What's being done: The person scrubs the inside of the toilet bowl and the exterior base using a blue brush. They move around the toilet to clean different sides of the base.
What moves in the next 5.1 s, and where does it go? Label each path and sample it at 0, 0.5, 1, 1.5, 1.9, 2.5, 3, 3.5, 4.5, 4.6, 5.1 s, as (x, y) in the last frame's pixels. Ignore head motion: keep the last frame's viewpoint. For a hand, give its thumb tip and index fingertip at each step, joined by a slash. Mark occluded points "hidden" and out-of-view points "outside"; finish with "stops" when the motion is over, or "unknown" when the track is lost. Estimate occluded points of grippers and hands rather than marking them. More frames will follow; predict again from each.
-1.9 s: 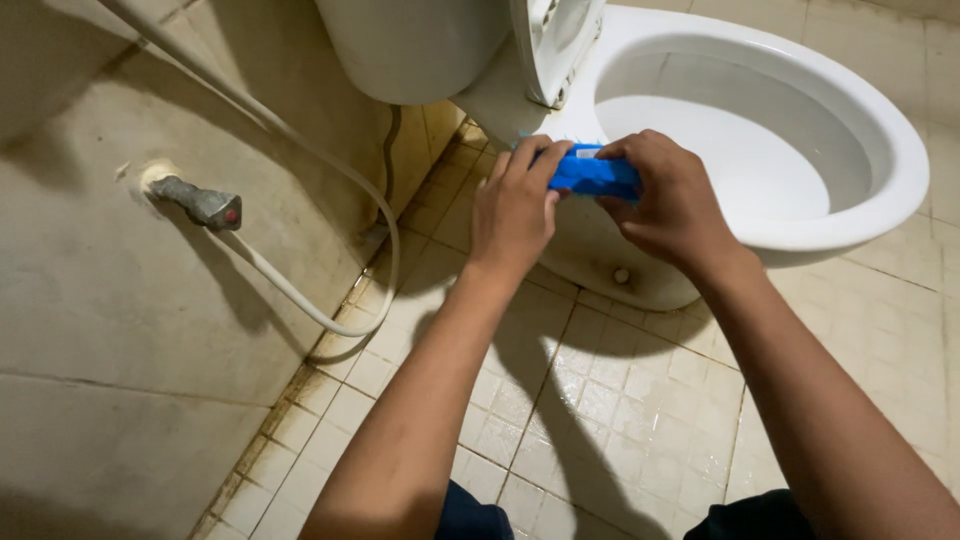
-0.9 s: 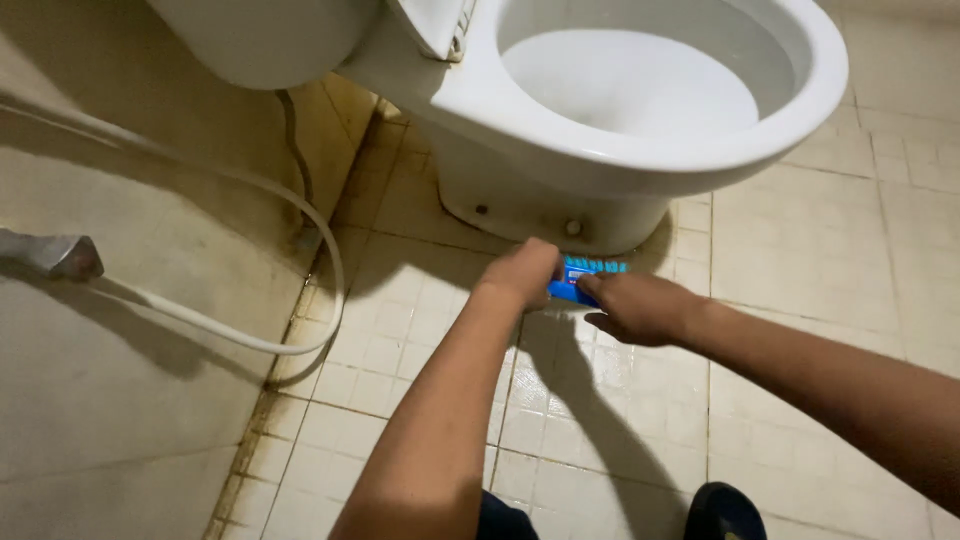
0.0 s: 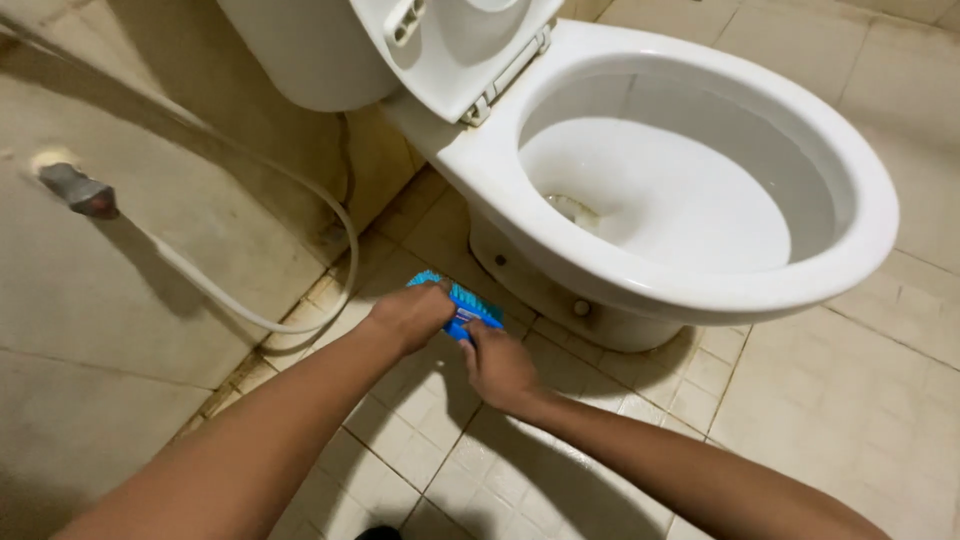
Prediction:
blue scrub brush: (458, 306) (584, 311) (643, 321) (640, 324) (628, 322) (593, 304) (555, 267) (549, 254) (543, 251) (536, 244) (522, 218)
left hand: (424, 316)/(435, 305) (560, 301)/(570, 292) (622, 310)/(626, 303) (624, 318)/(627, 311) (616, 322)/(619, 312) (576, 290)/(582, 275) (539, 256)/(541, 244) (528, 261)/(540, 256) (515, 254)/(521, 253) (511, 250)/(517, 249) (502, 218)/(509, 217)
right hand: (463, 341)/(468, 331) (574, 337)/(568, 322) (631, 346)/(639, 338) (637, 353)/(644, 353) (627, 350)/(622, 339) (575, 326)/(583, 312) (545, 283)/(556, 274) (554, 280)/(562, 273) (528, 269)/(533, 263) (524, 265)/(530, 259) (493, 238)/(500, 233)

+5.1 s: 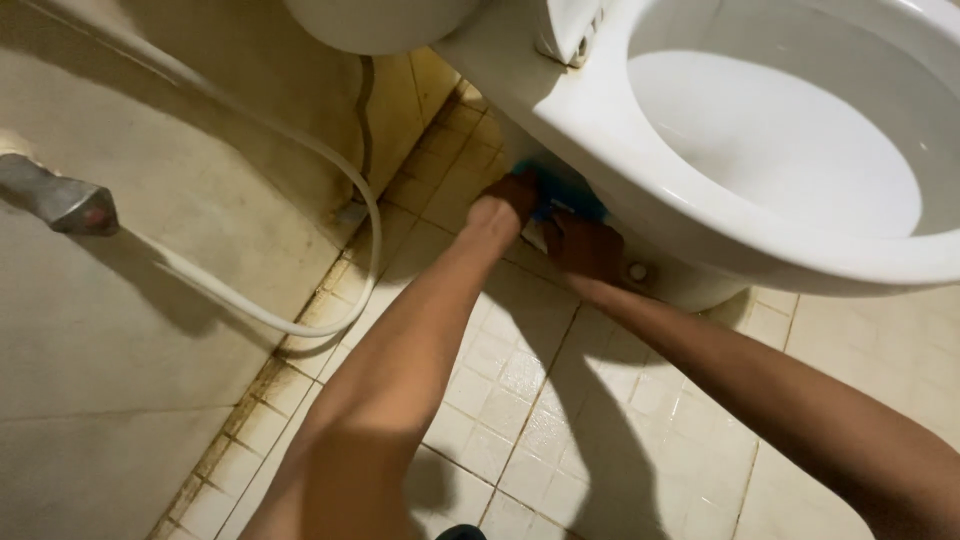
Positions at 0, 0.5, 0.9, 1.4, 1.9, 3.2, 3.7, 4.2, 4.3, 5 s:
blue scrub brush: (558, 192) (538, 162) (531, 162) (536, 168) (533, 170) (566, 211) (573, 224) (562, 238) (559, 234) (550, 249)
left hand: (525, 190)/(531, 188) (516, 154)/(518, 150) (508, 163)/(511, 156) (516, 168)/(514, 171) (498, 179)/(503, 170) (547, 212)/(548, 211) (553, 244)/(549, 229) (542, 227)/(540, 221) (536, 225)/(538, 220) (527, 239)/(526, 239)
right hand: (540, 221)/(544, 213) (518, 198)/(526, 194) (510, 198)/(517, 197) (511, 210)/(516, 199) (510, 206)/(514, 194) (598, 255)/(598, 230) (554, 259)/(556, 228) (562, 264)/(564, 234) (562, 262)/(564, 235) (553, 262)/(555, 236)

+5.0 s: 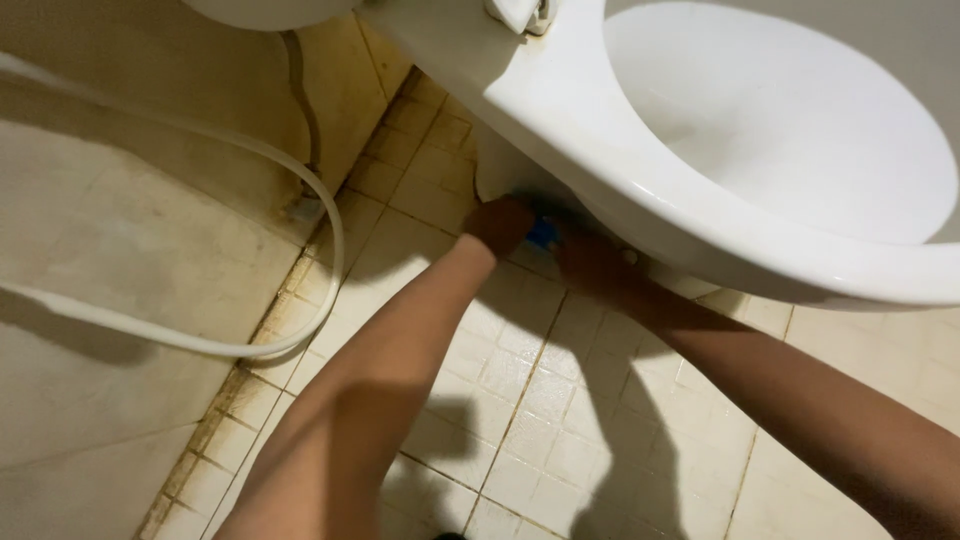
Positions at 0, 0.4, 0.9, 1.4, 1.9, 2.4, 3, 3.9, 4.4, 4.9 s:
blue scrub brush: (543, 229) (545, 241) (567, 245) (589, 244) (581, 254) (613, 292) (617, 299) (632, 335) (637, 346) (674, 323)
left hand: (519, 219)/(519, 219) (528, 221)/(534, 214) (554, 218)/(559, 215) (562, 222)/(569, 216) (562, 238)/(565, 221) (591, 277)/(585, 262) (592, 292)/(596, 267) (607, 316)/(610, 307) (601, 341)/(609, 333) (634, 314)/(634, 296)
right hand: (546, 244)/(547, 216) (550, 256)/(554, 222) (575, 246)/(579, 225) (600, 242)/(603, 237) (612, 247)/(613, 254) (636, 314)/(641, 319) (640, 321)/(645, 309) (660, 346)/(659, 341) (666, 356)/(663, 356) (701, 364)/(710, 360)

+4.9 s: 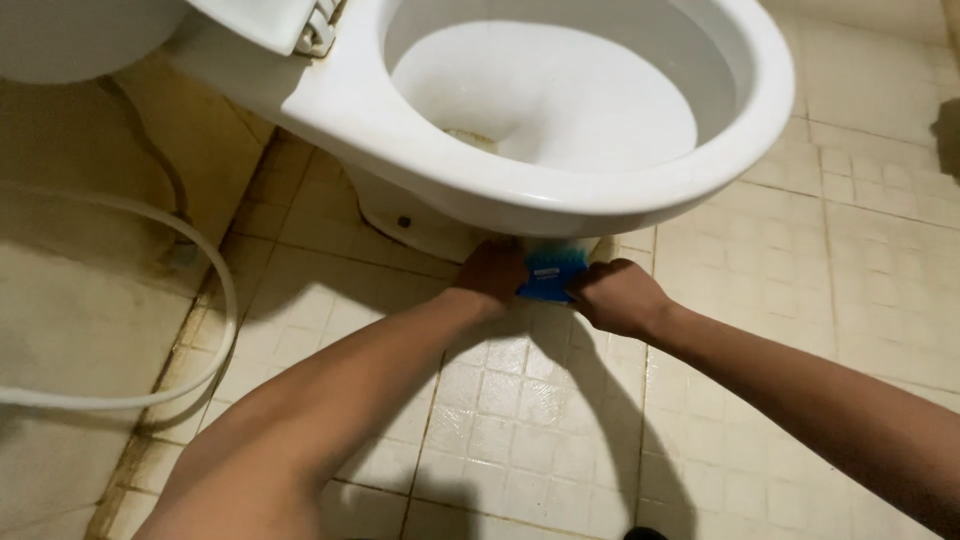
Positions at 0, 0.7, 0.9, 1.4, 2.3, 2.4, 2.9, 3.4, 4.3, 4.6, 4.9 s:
blue scrub brush: (550, 273) (582, 239) (581, 244) (574, 244) (572, 252) (566, 251) (569, 248) (568, 258) (564, 265) (568, 264) (561, 278)
left hand: (518, 274)/(517, 260) (550, 246)/(550, 227) (545, 250)/(551, 237) (548, 247)/(549, 233) (545, 251)/(545, 246) (537, 262)/(538, 258) (538, 257)/(537, 249) (530, 265)/(528, 259) (538, 265)/(535, 254) (540, 269)/(536, 263) (532, 276)/(526, 274)
right hand: (575, 301)/(584, 296) (604, 275)/(616, 268) (605, 275)/(615, 266) (594, 274)/(610, 272) (584, 281)/(592, 268) (580, 283)/(593, 276) (583, 285)/(598, 284) (579, 290)/(594, 296) (576, 295)/(591, 297) (585, 298)/(601, 298) (576, 305)/(589, 306)

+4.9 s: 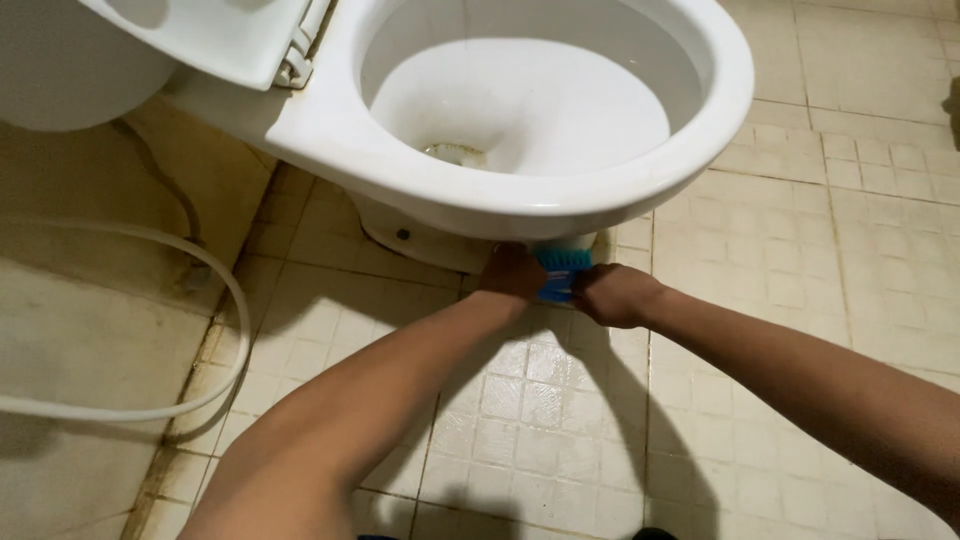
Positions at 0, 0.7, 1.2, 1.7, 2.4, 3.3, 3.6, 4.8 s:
blue scrub brush: (559, 274) (564, 253) (561, 252) (577, 246) (582, 239) (585, 249) (587, 247) (567, 276)
left hand: (532, 274)/(527, 272) (536, 279)/(539, 276) (529, 273)/(535, 266) (551, 262)/(548, 262) (561, 258)/(557, 256) (565, 275)/(569, 263) (573, 260)/(573, 255) (551, 308)/(544, 293)
right hand: (574, 301)/(587, 301) (569, 285)/(584, 270) (572, 283)/(588, 263) (587, 278)/(600, 266) (605, 273)/(611, 255) (603, 279)/(624, 265) (607, 273)/(624, 264) (581, 305)/(601, 298)

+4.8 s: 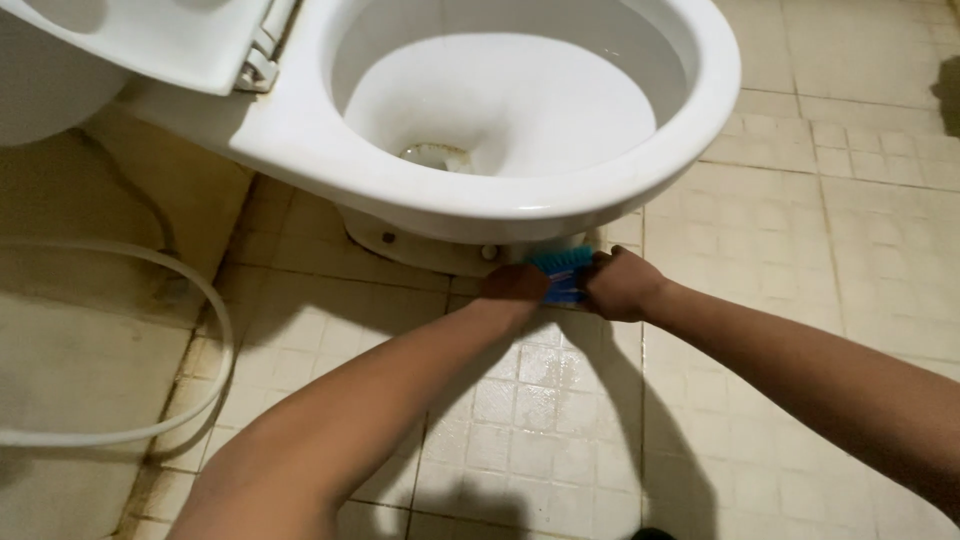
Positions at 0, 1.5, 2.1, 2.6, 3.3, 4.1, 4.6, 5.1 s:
blue scrub brush: (562, 276) (589, 272) (616, 238) (638, 204) (623, 209) (611, 224) (627, 205) (596, 214)
left hand: (547, 309)/(540, 294) (578, 316)/(573, 296) (612, 267)/(602, 260) (629, 251)/(627, 230) (619, 251)/(618, 235) (606, 256)/(599, 246) (622, 235)/(620, 223) (587, 254)/(584, 251)
right hand: (578, 306)/(597, 297) (613, 292)/(629, 282) (642, 235)/(639, 223) (650, 225)/(649, 194) (656, 224)/(646, 195) (645, 237)/(628, 218) (662, 212)/(655, 179) (634, 235)/(631, 208)

